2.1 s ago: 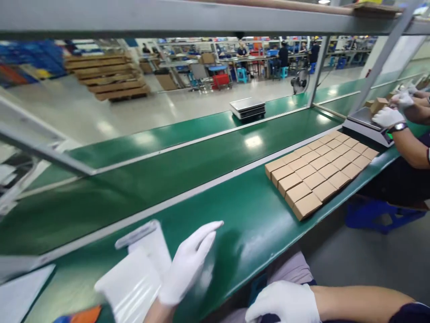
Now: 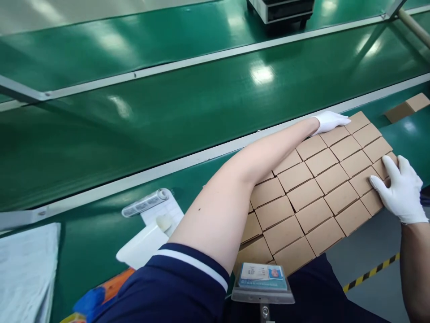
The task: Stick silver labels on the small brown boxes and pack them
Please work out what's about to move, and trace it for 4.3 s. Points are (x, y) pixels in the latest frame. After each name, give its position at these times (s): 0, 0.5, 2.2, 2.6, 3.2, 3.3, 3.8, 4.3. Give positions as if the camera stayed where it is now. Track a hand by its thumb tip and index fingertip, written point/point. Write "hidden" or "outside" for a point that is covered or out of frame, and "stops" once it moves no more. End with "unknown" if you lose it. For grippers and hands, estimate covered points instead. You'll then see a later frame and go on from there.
batch of small brown boxes: (314, 190) (305, 194) (290, 223) stops
blue and orange tape dispenser: (94, 301) (94, 301) (94, 301) (94, 301) (70, 283) (48, 259) (58, 246) (58, 246)
curled white backing paper: (142, 246) (142, 246) (142, 246) (142, 246) (142, 246) (142, 246) (142, 246) (187, 234)
left hand: (350, 121)/(349, 120) (327, 117)/(328, 100) unknown
right hand: (370, 175)/(381, 157) (376, 185)/(394, 157) unknown

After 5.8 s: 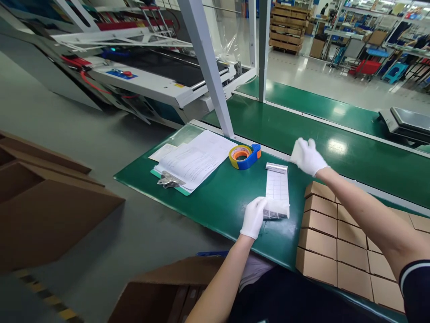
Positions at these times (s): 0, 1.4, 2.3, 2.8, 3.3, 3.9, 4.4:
sheet of silver labels: (277, 191) (282, 218) (279, 221) (281, 220) (283, 219) (282, 220) (282, 226)
curled white backing paper: (298, 153) (246, 119) stops
small silver label: hidden hidden hidden hidden (311, 217) (305, 194) (319, 189)
left hand: (268, 200)/(271, 202) (292, 228)/(293, 223) (295, 228)/(296, 228) (295, 218)/(293, 219) (298, 213)/(296, 217) (295, 215)/(299, 217) (296, 212)/(299, 212)
right hand: (294, 163)/(299, 142) (299, 229)/(295, 219) (305, 226)/(308, 230) (316, 219)/(313, 213) (321, 222)/(316, 210) (308, 216)/(312, 194) (325, 202)/(323, 186)

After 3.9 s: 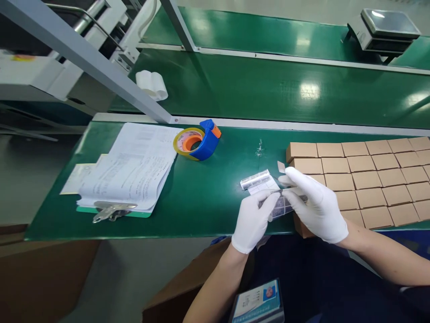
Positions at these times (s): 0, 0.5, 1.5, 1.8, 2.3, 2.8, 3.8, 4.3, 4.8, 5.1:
sheet of silver labels: (270, 194) (273, 191) (267, 196) (266, 195) (267, 196) (267, 195) (269, 195) (271, 196) (267, 200) (268, 203)
small silver label: (282, 167) (297, 151) (297, 131) (304, 150) stops
small silver label: hidden hidden hidden (319, 155) (307, 166) stops
small silver label: hidden hidden hidden (324, 141) (312, 150) (326, 150) (311, 183) stops
left hand: (277, 193)/(283, 191) (278, 189)/(282, 185) (265, 191)/(264, 196) (266, 191)/(266, 192) (265, 192)/(264, 192) (265, 192)/(265, 192) (267, 193)/(266, 190) (272, 201)/(268, 195) (277, 213)/(268, 195) (279, 215)/(281, 209)
right hand: (291, 192)/(287, 169) (307, 167)/(300, 149) (306, 145)/(299, 127) (326, 148)/(321, 140) (314, 161)/(309, 151) (323, 161)/(326, 154) (317, 182)/(316, 188) (321, 183)/(322, 186) (284, 210)/(281, 207) (287, 210)/(285, 210)

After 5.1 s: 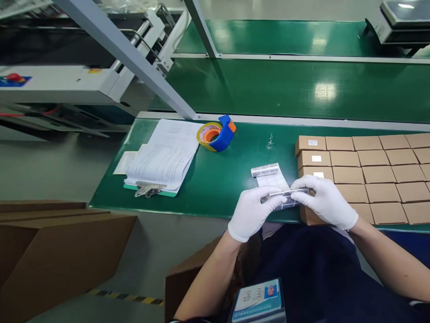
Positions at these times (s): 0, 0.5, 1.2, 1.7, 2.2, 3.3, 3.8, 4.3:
small silver label: hidden hidden hidden hidden (331, 193) (321, 193) stops
small silver label: hidden hidden hidden hidden hidden (343, 191) (325, 214) hidden
small silver label: hidden hidden (292, 171) (283, 173) (334, 168) (350, 180) (333, 196) (322, 187)
left hand: (284, 197)/(286, 193) (282, 191)/(280, 191) (287, 190)/(288, 189) (291, 199)/(292, 191) (275, 188)/(274, 184) stops
right hand: (292, 194)/(290, 194) (292, 190)/(294, 186) (301, 188)/(296, 171) (291, 192)/(288, 173) (339, 187)/(340, 167) (351, 193)/(347, 180) (333, 212)/(328, 200) (326, 209)/(325, 191)

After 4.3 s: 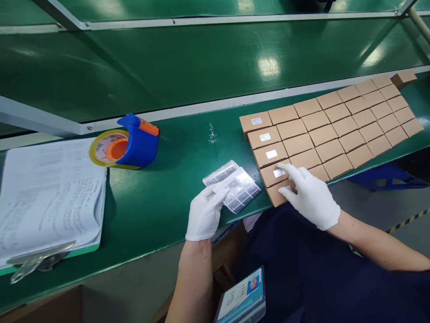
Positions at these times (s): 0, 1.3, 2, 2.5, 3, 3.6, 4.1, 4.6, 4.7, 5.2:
sheet of silver labels: (235, 187) (236, 186) (229, 194) (224, 197) (226, 198) (234, 192) (231, 196) (222, 200) (221, 201) (241, 187)
small silver label: (277, 166) (314, 177) stops
small silver label: hidden hidden hidden hidden hidden hidden (239, 186) (217, 177) (215, 180) (307, 124)
left hand: (228, 189)/(226, 180) (230, 186)/(226, 181) (228, 203)/(215, 187) (228, 203)/(226, 195) (230, 200)/(233, 199) (234, 186)/(239, 183) (236, 185)/(246, 181) (246, 199)/(246, 183) (248, 200)/(247, 184) (233, 186)/(230, 176)
right hand: (287, 186)/(281, 168) (313, 174)/(321, 174) (242, 193)/(238, 184) (237, 198)/(235, 191) (242, 192)/(249, 193) (264, 174)/(255, 177) (255, 184)/(231, 180) (243, 190)/(216, 181) (241, 191)/(214, 186) (311, 149)/(309, 127)

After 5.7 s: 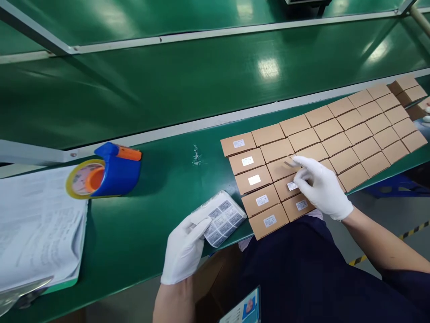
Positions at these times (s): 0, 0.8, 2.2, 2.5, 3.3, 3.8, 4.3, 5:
sheet of silver labels: (222, 218) (216, 219) (204, 210) (203, 212) (210, 217) (195, 237) (186, 248) (199, 234)
small silver label: (290, 164) (303, 164) (285, 168) stops
small silver label: (290, 157) (298, 148) (279, 146) (276, 149) stops
left hand: (211, 217)/(207, 207) (201, 215)/(198, 208) (181, 201)/(182, 198) (176, 204)/(178, 200) (194, 216)/(189, 210) (192, 244)/(183, 219) (193, 251)/(200, 240) (200, 235)/(205, 225)
right hand: (301, 178)/(290, 160) (308, 160)/(300, 149) (284, 142)/(287, 149) (278, 145)/(280, 152) (267, 172)/(267, 171) (210, 231)/(208, 223) (206, 239)/(212, 234) (221, 220)/(224, 217)

